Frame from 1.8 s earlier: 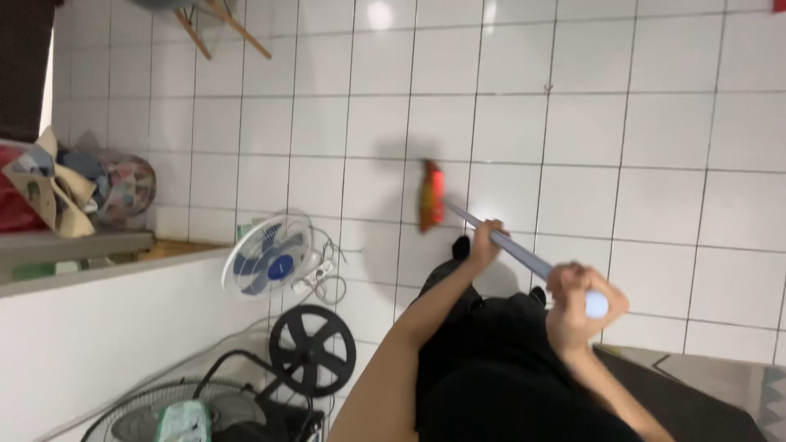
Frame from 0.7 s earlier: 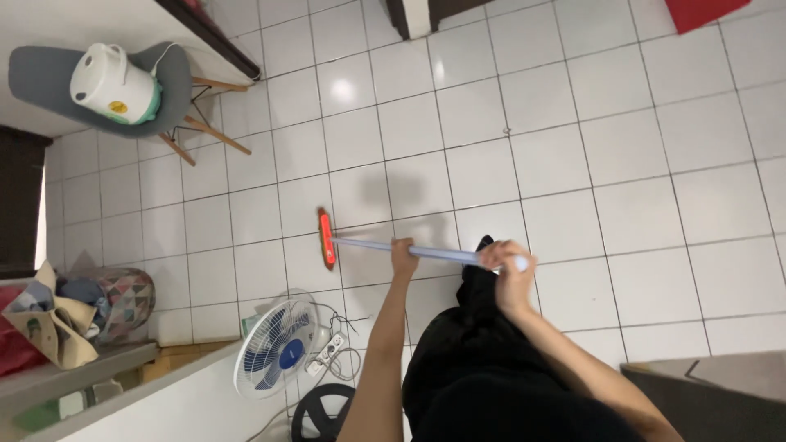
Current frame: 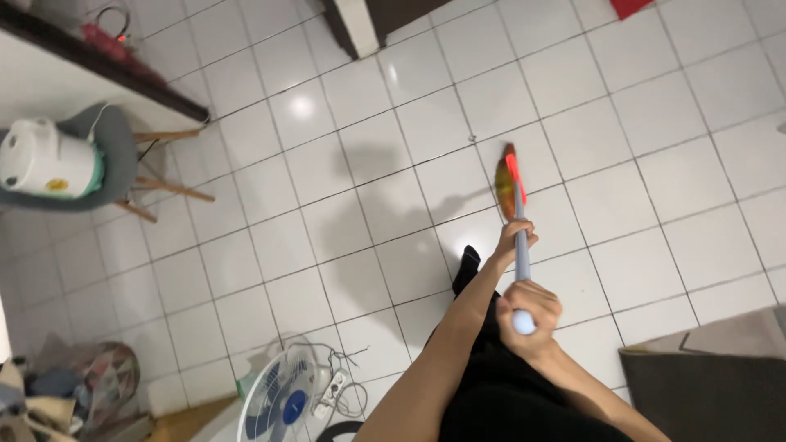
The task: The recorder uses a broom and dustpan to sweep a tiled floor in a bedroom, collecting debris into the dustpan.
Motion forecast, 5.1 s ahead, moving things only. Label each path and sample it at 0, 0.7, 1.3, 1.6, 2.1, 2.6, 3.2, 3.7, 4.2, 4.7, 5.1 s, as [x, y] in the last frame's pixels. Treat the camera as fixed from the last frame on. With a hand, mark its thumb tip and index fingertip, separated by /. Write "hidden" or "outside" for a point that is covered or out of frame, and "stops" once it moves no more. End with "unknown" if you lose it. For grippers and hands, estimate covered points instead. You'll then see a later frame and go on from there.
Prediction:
broom with red head and pale blue handle: [521, 233] [409, 221] [463, 148] [512, 116] [461, 60] [349, 85] [500, 43] [546, 5] [414, 100] [576, 74] [631, 75]
left hand: [536, 238]/[531, 237] [416, 225]/[411, 218] [475, 167]/[471, 166] [529, 152]/[515, 150] [487, 118]/[470, 118] [366, 121]/[369, 115] [512, 98]/[506, 97] [560, 70]/[543, 72] [413, 142]/[409, 143] [559, 134]/[545, 130] [620, 126]/[614, 123]
right hand: [508, 297]/[511, 314] [516, 201]/[519, 212] [541, 136]/[537, 165] [523, 106]/[522, 125] [464, 41]/[465, 71] [412, 57]/[410, 64] [542, 2]/[524, 24] outside/[546, 8] [504, 68]/[495, 83] [596, 20]/[596, 39] [583, 37]/[593, 48]

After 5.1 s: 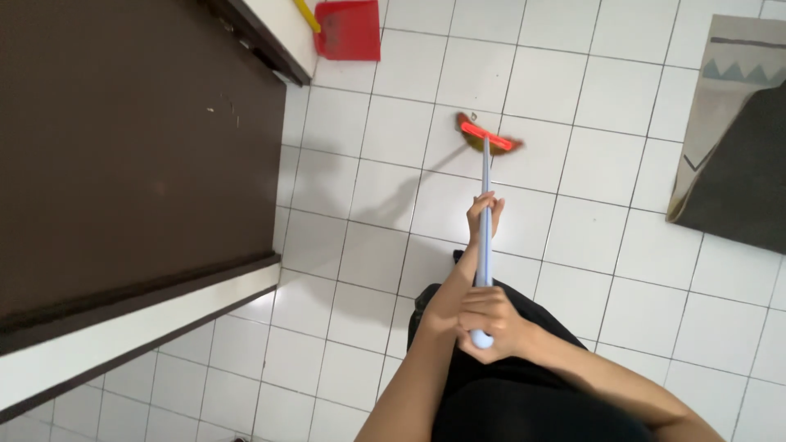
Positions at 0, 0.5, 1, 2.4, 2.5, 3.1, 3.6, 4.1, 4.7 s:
broom with red head and pale blue handle: [485, 219] [360, 224] [291, 213] [269, 125] [293, 119] [269, 53] [279, 68] [365, 40] outside
left hand: [504, 201]/[498, 203] [375, 212]/[373, 219] [328, 204]/[325, 210] [319, 139]/[311, 145] [344, 132]/[340, 134] [333, 88]/[329, 91] [323, 89]/[317, 98] [419, 85]/[411, 84] outside
right hand: [462, 327]/[479, 332] [466, 235]/[479, 265] [291, 203]/[310, 221] [249, 114]/[265, 139] [257, 110]/[269, 131] outside/[276, 17] [289, 39]/[293, 60] [277, 17]/[280, 31] outside

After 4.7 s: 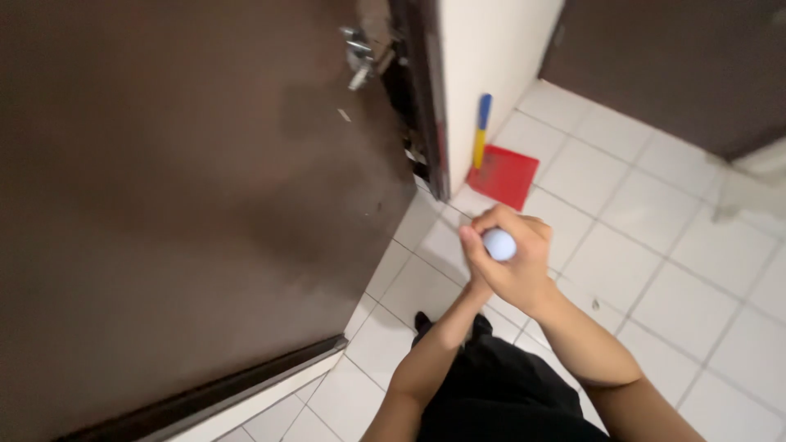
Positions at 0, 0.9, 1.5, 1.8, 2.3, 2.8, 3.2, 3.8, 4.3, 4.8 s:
broom with red head and pale blue handle: [497, 243] [334, 215] [264, 193] [251, 188] [241, 71] outside outside outside outside outside
dark brown door with metal handle: [196, 196] [55, 176] outside outside outside outside hidden hidden hidden hidden
left hand: [489, 232]/[498, 241] [344, 209]/[344, 215] [278, 178]/[265, 169] [244, 157]/[227, 148] [244, 59]/[234, 44] outside outside outside outside [311, 0]/outside
right hand: [461, 229]/[475, 236] [266, 170]/[275, 128] [197, 172]/[177, 112] [171, 149]/[143, 103] [220, 25]/outside outside outside outside outside outside

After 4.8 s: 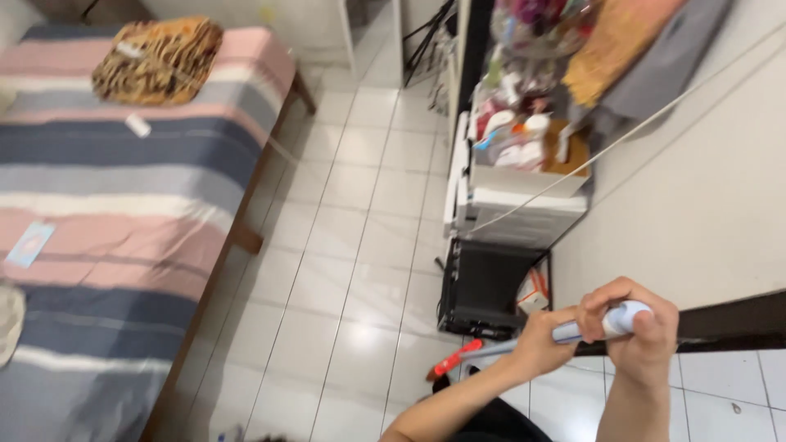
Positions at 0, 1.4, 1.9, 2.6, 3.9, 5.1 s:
broom with red head and pale blue handle: [531, 340] [183, 212] [177, 125] [172, 89] [208, 72] [393, 116]
white power strip with cord: [129, 50] [129, 50] [129, 50] [128, 50] outside [519, 202]
left hand: [583, 335]/[589, 326] [222, 207]/[223, 212] [180, 109]/[184, 125] [183, 79]/[179, 88] [218, 74]/[210, 71] [409, 122]/[397, 124]
right hand: [650, 315]/[594, 303] [148, 153]/[152, 167] [148, 54]/[148, 63] [197, 84]/[200, 88] [223, 12]/[225, 16] [544, 236]/[537, 241]

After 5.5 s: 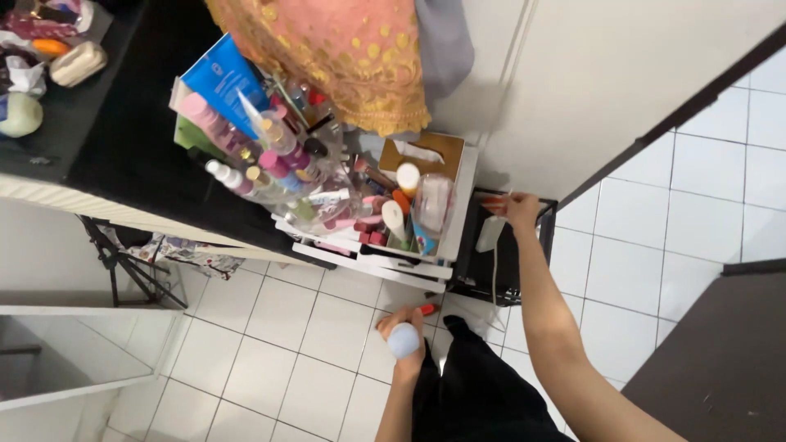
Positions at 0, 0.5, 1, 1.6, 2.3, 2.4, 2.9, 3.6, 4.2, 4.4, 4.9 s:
broom with red head and pale blue handle: [407, 329] [421, 308] [348, 354] outside outside outside outside outside outside outside outside
white power strip with cord: [490, 233] [485, 220] [402, 309] hidden hidden hidden hidden hidden hidden hidden hidden
left hand: [418, 307]/[416, 322] [434, 287]/[431, 295] [378, 314]/[362, 303] [193, 441]/outside outside outside outside outside outside outside outside
right hand: [504, 194]/[502, 199] [496, 194]/[495, 189] [331, 369]/[316, 340] outside outside outside outside outside outside outside outside

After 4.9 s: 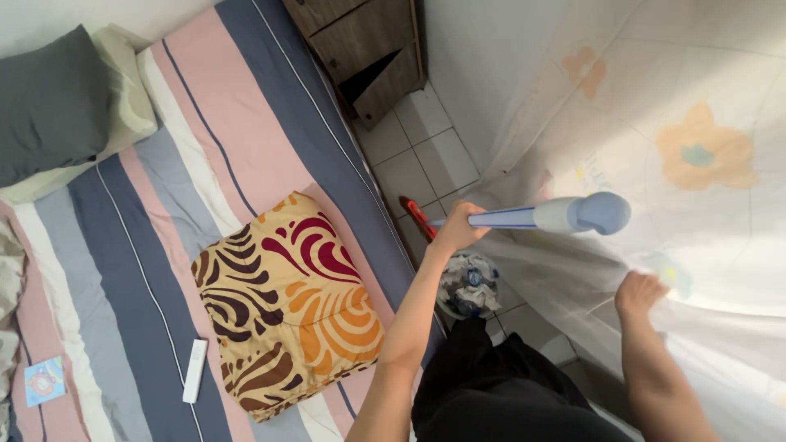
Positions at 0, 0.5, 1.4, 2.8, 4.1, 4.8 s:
broom with red head and pale blue handle: [470, 220] [457, 214] [454, 138] [432, 209] [617, 413] outside
sheer white curtain with colorful prints: [657, 203] [708, 359] stops
left hand: [491, 223]/[482, 226] [469, 211]/[463, 216] [470, 145]/[463, 147] [445, 207]/[439, 213] [620, 400]/[613, 401] outside
right hand: [631, 276]/[629, 283] [568, 204]/[521, 147] [478, 158]/[477, 169] [455, 238]/[463, 242] outside outside

